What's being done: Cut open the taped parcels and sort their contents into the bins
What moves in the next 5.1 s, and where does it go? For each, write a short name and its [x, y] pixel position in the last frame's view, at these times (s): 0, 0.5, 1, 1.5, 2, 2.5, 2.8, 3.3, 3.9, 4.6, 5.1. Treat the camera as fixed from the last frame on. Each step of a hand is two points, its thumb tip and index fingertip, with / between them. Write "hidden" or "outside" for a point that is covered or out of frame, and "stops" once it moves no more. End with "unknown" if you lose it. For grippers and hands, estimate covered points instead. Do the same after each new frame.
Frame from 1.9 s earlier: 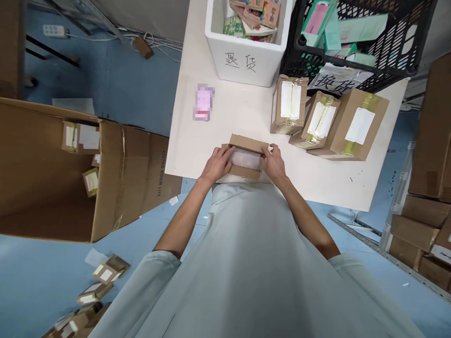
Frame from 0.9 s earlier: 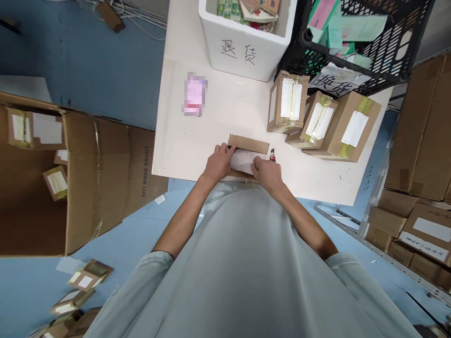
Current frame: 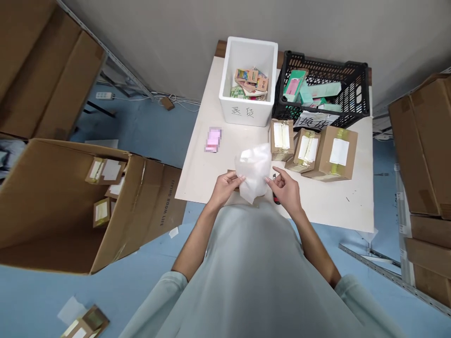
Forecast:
white foam wrapping: [254, 172] [259, 179] [262, 178] [257, 176] [250, 172] [266, 160] [261, 163] [265, 166] [265, 170] [239, 170] [239, 170]
pink illustrated packet: [254, 175] [257, 178] [260, 178] [258, 175] [262, 182] [266, 182] [262, 171] [265, 180] [237, 171] [255, 151] [268, 158]
left hand: [248, 177]/[247, 176] [238, 166]/[237, 165] [257, 187]/[255, 187] [267, 186]/[266, 186] [224, 169]/[220, 167] [260, 179]/[256, 178] [261, 178]/[260, 180] [256, 177]/[254, 173] [234, 171]/[230, 172] [252, 162]/[250, 160] [252, 165]/[245, 148]
right hand: [265, 178]/[268, 172] [274, 180]/[273, 180] [274, 175]/[271, 176] [259, 177]/[261, 180] [277, 171]/[273, 178] [280, 168]/[272, 169] [271, 171]/[274, 168] [277, 172]/[273, 173] [274, 172]/[273, 181] [266, 171]/[263, 161] [282, 156]/[275, 152]

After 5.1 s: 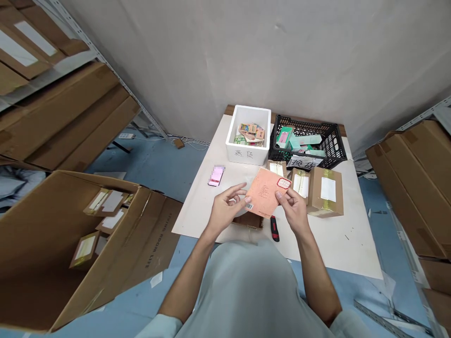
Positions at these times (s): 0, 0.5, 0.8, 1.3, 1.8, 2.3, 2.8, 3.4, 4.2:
white foam wrapping: [243, 202] [243, 202] [243, 202] [243, 202] [250, 199] [255, 212] [252, 211] [251, 212] [248, 215]
pink illustrated packet: [266, 192] [260, 197] [258, 199] [251, 172] [256, 129] stops
left hand: [252, 198]/[247, 184] [244, 188]/[247, 190] [244, 186]/[244, 188] [244, 163]/[239, 163] [238, 202]/[239, 188] [253, 214]/[253, 210] [248, 216]/[245, 206] [244, 223]/[248, 206] [230, 209]/[229, 202]
right hand: [276, 191]/[271, 188] [271, 192]/[272, 190] [271, 190]/[269, 185] [261, 162]/[260, 162] [262, 188]/[266, 186] [257, 204]/[256, 203] [257, 215]/[257, 215] [252, 219]/[247, 221] [257, 222]/[253, 217]

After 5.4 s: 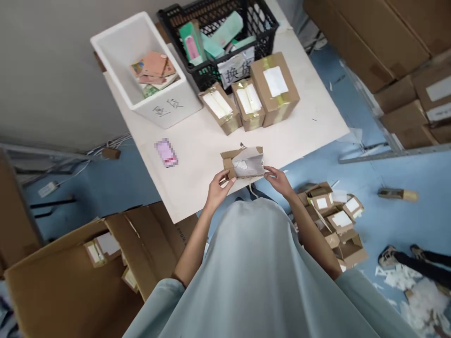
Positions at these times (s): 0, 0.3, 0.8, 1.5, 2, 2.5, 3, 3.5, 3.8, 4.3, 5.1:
small cardboard box with flaps: [242, 163] [286, 184] [295, 214] hidden hidden hidden hidden hidden hidden hidden hidden
white foam wrapping: [247, 163] [291, 186] hidden hidden hidden hidden hidden hidden hidden hidden hidden
small taped cardboard parcel: [221, 108] [221, 108] [221, 108] [221, 108] [217, 108] [213, 145] [211, 154] [213, 171] [211, 167] [211, 163] [211, 162]
left hand: [234, 177]/[230, 170] [273, 193]/[271, 184] [282, 204]/[285, 199] [226, 149]/[227, 146] [224, 125]/[216, 122] [208, 162]/[201, 159] [216, 181]/[211, 173] [204, 192]/[202, 185] [194, 181]/[195, 177] [206, 188]/[198, 182] [202, 182]/[195, 175]
right hand: [261, 173]/[260, 167] [298, 204]/[296, 197] [313, 230]/[309, 225] [246, 121]/[244, 121] [225, 111]/[226, 102] unknown

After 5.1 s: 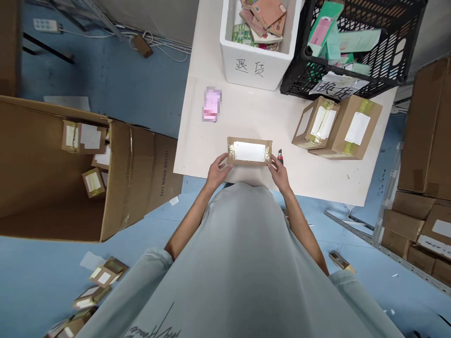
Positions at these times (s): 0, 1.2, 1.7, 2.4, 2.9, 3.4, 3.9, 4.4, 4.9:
small taped cardboard parcel: [249, 152] [237, 151] [249, 153] [247, 163] [247, 163] [253, 164] [248, 163] stops
small taped cardboard parcel: [316, 123] [316, 123] [316, 123] [316, 123] [310, 123] [298, 118] stops
larger taped cardboard parcel: [352, 128] [352, 128] [352, 128] [352, 128] [345, 129] [333, 123] stops
red and black utility knife: [280, 158] [280, 158] [280, 158] [280, 158] [280, 158] [280, 158] [278, 160] [258, 163] [239, 164]
left hand: [232, 164]/[229, 152] [216, 159]/[213, 154] [226, 157]/[225, 159] [273, 146]/[270, 133] [302, 148]/[301, 134] [254, 146]/[249, 136] [228, 164]/[224, 152] [231, 166]/[234, 157] [231, 165]/[234, 157]
right hand: [268, 162]/[269, 153] [248, 170]/[243, 159] [268, 155]/[265, 155] [339, 156]/[344, 153] [344, 151]/[345, 149] unknown

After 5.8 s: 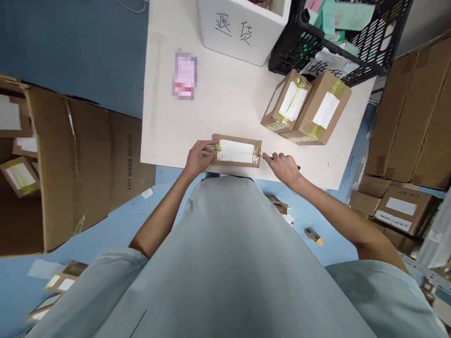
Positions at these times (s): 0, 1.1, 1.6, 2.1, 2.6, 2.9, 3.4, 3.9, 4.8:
small taped cardboard parcel: [236, 151] [237, 150] [260, 145] [243, 144] [242, 143] [241, 143] [242, 144] stops
red and black utility knife: [272, 160] [278, 170] [295, 162] [258, 161] [228, 153] [225, 152] [223, 151] [231, 154] [257, 165]
left hand: [215, 153]/[217, 143] [257, 170]/[258, 145] [253, 162]/[249, 126] [230, 130]/[230, 123] [232, 134]/[232, 131] stops
right hand: [276, 162]/[265, 155] [270, 162]/[262, 165] [286, 155]/[278, 155] [253, 161]/[252, 155] [231, 157]/[234, 147] [230, 156]/[234, 148] [231, 158]/[232, 157] [232, 160]/[233, 157] [251, 169]/[251, 160]

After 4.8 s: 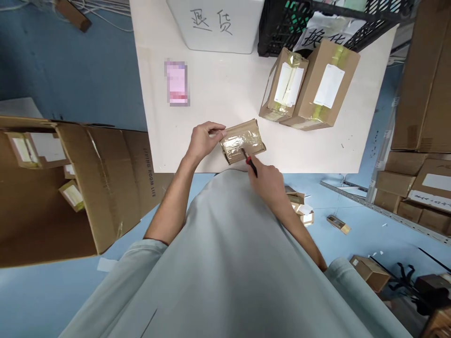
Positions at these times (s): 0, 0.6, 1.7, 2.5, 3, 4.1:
small taped cardboard parcel: [242, 141] [241, 138] [239, 139] [238, 141] [227, 149] [239, 142]
red and black utility knife: [250, 162] [266, 144] [262, 141] [278, 150] [262, 153] [228, 158]
left hand: [227, 132]/[227, 128] [256, 142]/[260, 139] [254, 144]/[257, 140] [251, 147]/[253, 141] [226, 159]/[227, 149] [219, 135]/[218, 135]
right hand: [249, 166]/[250, 155] [266, 147]/[266, 137] [265, 145]/[264, 137] [277, 154]/[275, 146] [260, 145]/[259, 144] [227, 161]/[229, 150]

